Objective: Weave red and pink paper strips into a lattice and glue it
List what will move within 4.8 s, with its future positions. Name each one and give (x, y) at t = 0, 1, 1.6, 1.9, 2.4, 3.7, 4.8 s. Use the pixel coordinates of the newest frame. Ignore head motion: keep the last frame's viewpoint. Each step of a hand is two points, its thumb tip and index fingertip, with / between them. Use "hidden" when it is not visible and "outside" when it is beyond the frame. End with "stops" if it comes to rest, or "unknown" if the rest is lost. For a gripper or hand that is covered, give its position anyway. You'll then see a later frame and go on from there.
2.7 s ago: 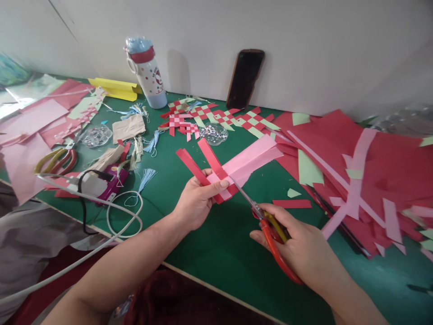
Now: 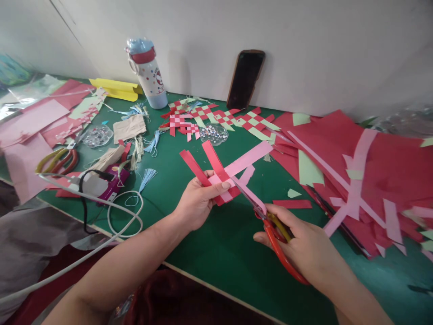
red and pink woven paper lattice: (222, 185) (212, 175) (223, 188) (226, 190) (219, 188) (223, 193) (243, 213)
scissors with red and yellow handles: (264, 219) (263, 225) (254, 233) stops
short pink paper strip offcut: (250, 195) (250, 195) (249, 207) (255, 209) (293, 206) outside hidden
left hand: (232, 181)/(222, 176) (219, 170)/(205, 167) (235, 190)/(225, 182) (237, 191)/(224, 186) (233, 188)/(221, 181) (237, 194)/(227, 181) (244, 214)/(244, 199)
right hand: (252, 230)/(258, 215) (274, 238)/(260, 212) (256, 210)/(250, 202) (250, 217)/(256, 228) (308, 210)/(298, 202) (402, 210)/(411, 204) (258, 224)/(256, 226)

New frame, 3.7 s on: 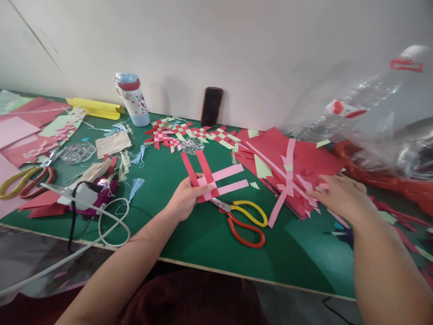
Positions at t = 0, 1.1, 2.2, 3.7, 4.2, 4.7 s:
red and pink woven paper lattice: (205, 187) (220, 198) (196, 221) (195, 220) (199, 219) (199, 218)
scissors with red and yellow handles: (231, 210) (231, 210) (243, 196) stops
blue hot glue gun: (347, 235) (347, 235) (347, 235) (278, 245) (241, 239) (237, 238)
left hand: (214, 185)/(207, 179) (220, 195)/(220, 189) (185, 220)/(186, 205) (192, 229)/(196, 222) (199, 226)/(194, 227) (195, 221)/(194, 227)
right hand: (310, 184)/(314, 181) (230, 202)/(230, 207) (261, 213)/(256, 206) (297, 276)/(297, 253) (243, 254)/(242, 234) (239, 254)/(237, 232)

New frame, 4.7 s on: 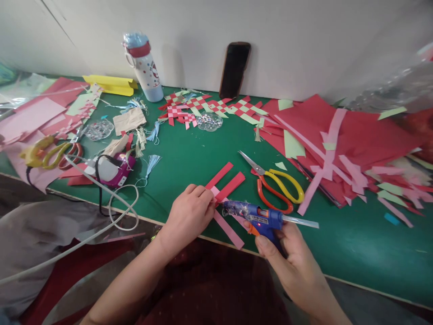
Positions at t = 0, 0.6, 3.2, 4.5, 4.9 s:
red and pink woven paper lattice: (216, 197) (215, 196) (212, 198) (232, 176) (229, 179)
blue hot glue gun: (260, 219) (256, 219) (393, 229) stops
left hand: (212, 199)/(210, 205) (212, 198)/(210, 204) (204, 195)/(200, 192) (239, 163)/(233, 165) (234, 162)/(232, 168)
right hand: (259, 235)/(258, 213) (253, 233)/(253, 214) (351, 223)/(369, 198) (251, 168)/(248, 177) (247, 170)/(244, 178)

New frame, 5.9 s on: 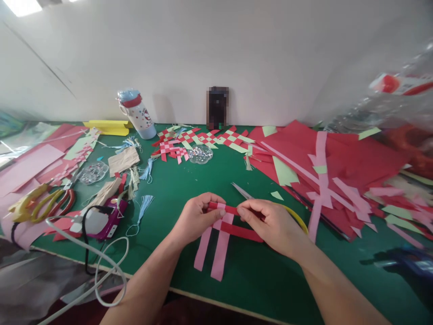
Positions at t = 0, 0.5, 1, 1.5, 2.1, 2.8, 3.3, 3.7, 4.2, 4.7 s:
red and pink woven paper lattice: (222, 218) (221, 213) (218, 211) (211, 205) (208, 200) (210, 199) (210, 201) (209, 199) (213, 201) (218, 205)
left hand: (227, 210)/(224, 207) (225, 204)/(222, 203) (225, 203)/(220, 202) (216, 193)/(213, 194) (210, 190)/(206, 189) (211, 194)/(206, 188) (212, 195)/(206, 188) (210, 192)/(204, 187) (214, 194)/(209, 189) (221, 200)/(215, 194)
right hand: (240, 208)/(239, 217) (263, 190)/(256, 202) (282, 188)/(273, 200) (290, 186)/(279, 200) (266, 190)/(275, 172) (275, 181)/(265, 174) (261, 191)/(257, 185) (254, 194)/(246, 195) (246, 208)/(228, 200) unknown

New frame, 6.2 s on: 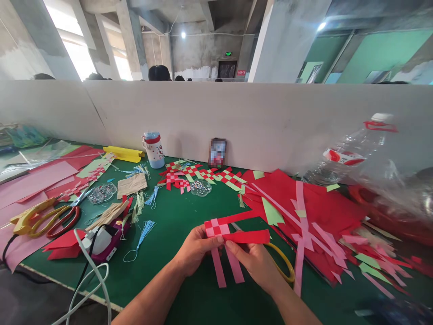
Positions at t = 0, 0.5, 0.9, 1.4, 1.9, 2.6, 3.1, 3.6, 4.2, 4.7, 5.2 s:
red and pink woven paper lattice: (218, 230) (214, 228) (212, 229) (198, 216) (197, 217) (229, 255) (226, 241) (218, 235) (194, 207) (200, 211) (201, 212)
left hand: (225, 237)/(226, 236) (221, 232)/(224, 232) (219, 230)/(220, 230) (202, 213)/(199, 215) (202, 214)/(200, 217) (237, 265)/(228, 259) (234, 244)/(218, 245) (224, 232)/(214, 238) (194, 200)/(193, 206) (200, 203)/(200, 209) (200, 204)/(201, 211)
right hand: (227, 241)/(224, 245) (225, 243)/(225, 249) (228, 241)/(225, 248) (301, 219)/(290, 243) (323, 223)/(317, 253) (241, 244)/(235, 229) (235, 234)/(230, 239) (225, 226)/(221, 233) (220, 185)/(218, 179) (216, 182)/(218, 176) unknown

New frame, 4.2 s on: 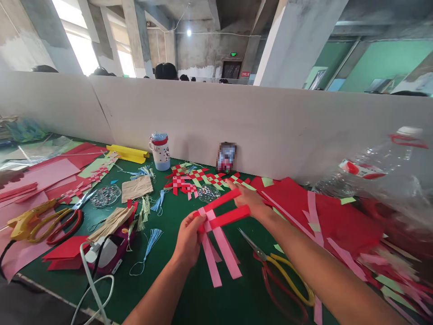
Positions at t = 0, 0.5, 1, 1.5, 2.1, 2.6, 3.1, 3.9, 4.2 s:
red and pink woven paper lattice: (207, 219) (215, 225) (215, 225) (214, 225) (217, 228) (221, 230) (240, 276) (237, 297) (243, 299)
left hand: (208, 213)/(205, 217) (214, 217)/(213, 222) (214, 217)/(214, 223) (215, 216)/(214, 223) (218, 220)/(214, 225) (225, 226)/(221, 228) (248, 284)/(240, 269) (245, 303)/(235, 286) (252, 306)/(240, 289)

